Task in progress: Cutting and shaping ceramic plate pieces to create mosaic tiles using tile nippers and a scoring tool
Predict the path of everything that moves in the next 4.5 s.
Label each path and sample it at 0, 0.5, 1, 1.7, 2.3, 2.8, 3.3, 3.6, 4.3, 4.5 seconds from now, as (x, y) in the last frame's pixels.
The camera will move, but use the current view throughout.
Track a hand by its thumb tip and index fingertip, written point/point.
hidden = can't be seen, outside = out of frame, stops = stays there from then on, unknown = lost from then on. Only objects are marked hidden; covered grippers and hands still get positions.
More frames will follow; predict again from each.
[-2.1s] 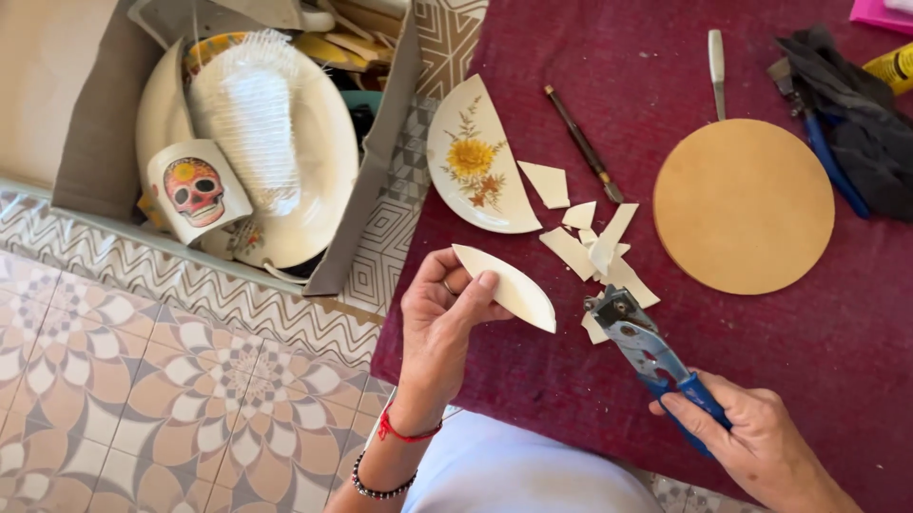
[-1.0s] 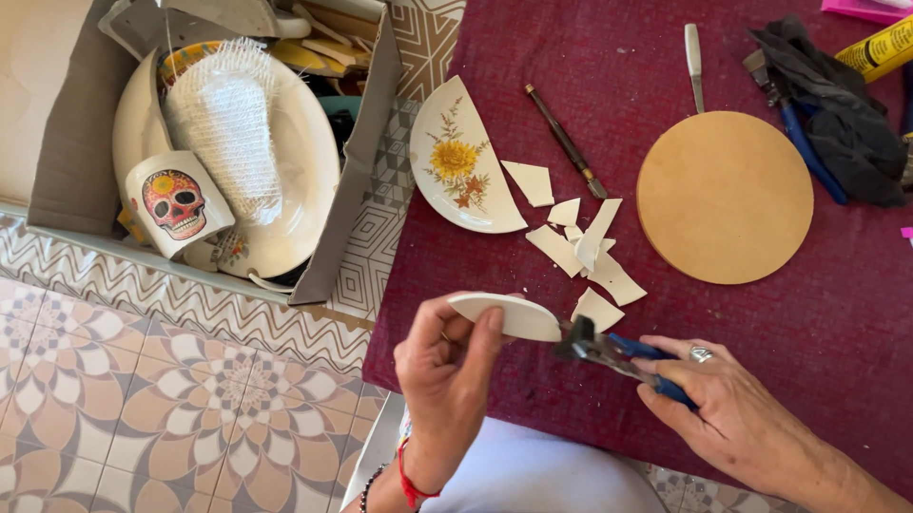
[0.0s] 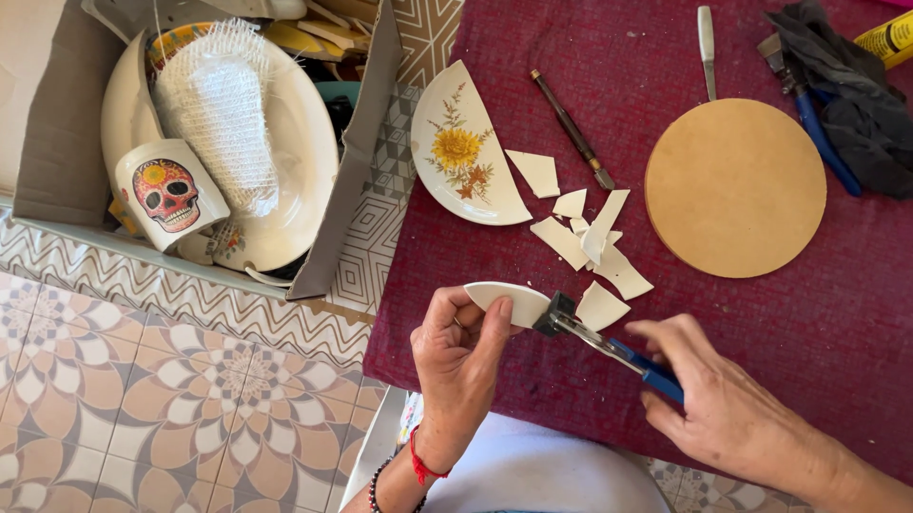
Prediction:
left hand: (507, 307)/(493, 307) (512, 307)/(499, 305) (510, 305)/(513, 256) (490, 290)/(479, 285) (505, 306)/(484, 273) (504, 309)/(487, 277) (501, 308)/(488, 283) (512, 312)/(501, 290) (502, 307)/(492, 296) (502, 306)/(489, 292)
right hand: (644, 398)/(626, 329) (660, 396)/(620, 343) (669, 391)/(639, 309) (677, 387)/(647, 308) (659, 390)/(633, 318) (668, 382)/(638, 311) (676, 382)/(639, 309) (674, 379)/(635, 307) (678, 379)/(643, 306) (648, 373)/(635, 321)

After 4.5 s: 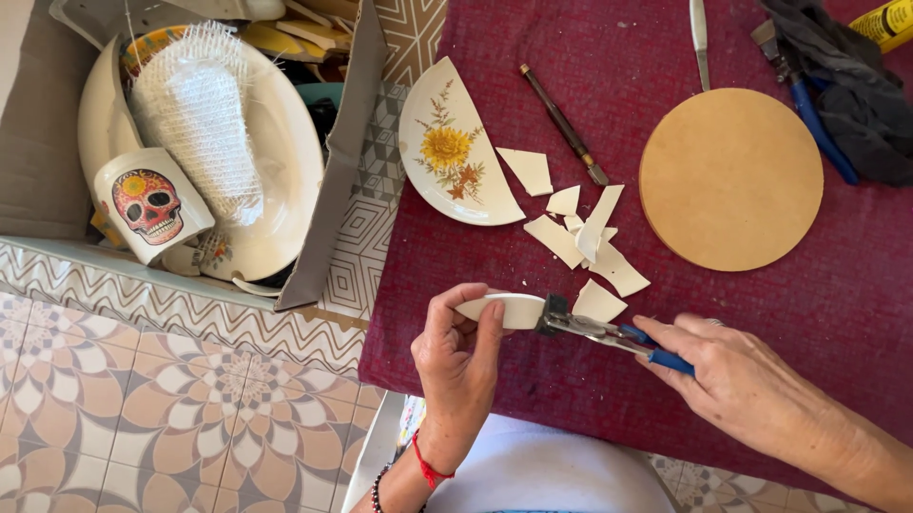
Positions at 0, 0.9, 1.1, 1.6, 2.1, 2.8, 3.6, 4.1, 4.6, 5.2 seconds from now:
leaf-shaped white ceramic shard: (511, 309) (510, 309) (511, 307) (512, 303) (512, 303) (490, 278) (526, 272) (564, 224) (537, 208) (531, 214)
blue-handled tile cutting pliers: (609, 333) (608, 339) (608, 337) (607, 334) (607, 335) (621, 343) (660, 350) stops
black cloth: (849, 94) (849, 94) (849, 94) (849, 94) (849, 94) (849, 94) (849, 94) outside (762, 9) (762, 9)
left hand: (495, 307)/(482, 293) (498, 302)/(471, 271) (499, 299)/(474, 269) (497, 295)/(479, 268) (499, 294)/(483, 271) (469, 273)/(452, 252) (540, 279)/(498, 243) (573, 225)/(564, 207) (555, 216)/(542, 202) (552, 230)/(542, 204)
right hand: (646, 368)/(631, 316) (641, 380)/(661, 367) (646, 387)/(665, 366) (652, 394)/(661, 364) (662, 393)/(668, 365) (691, 386)/(643, 311) (891, 161)/outside (804, 35)/outside outside outside

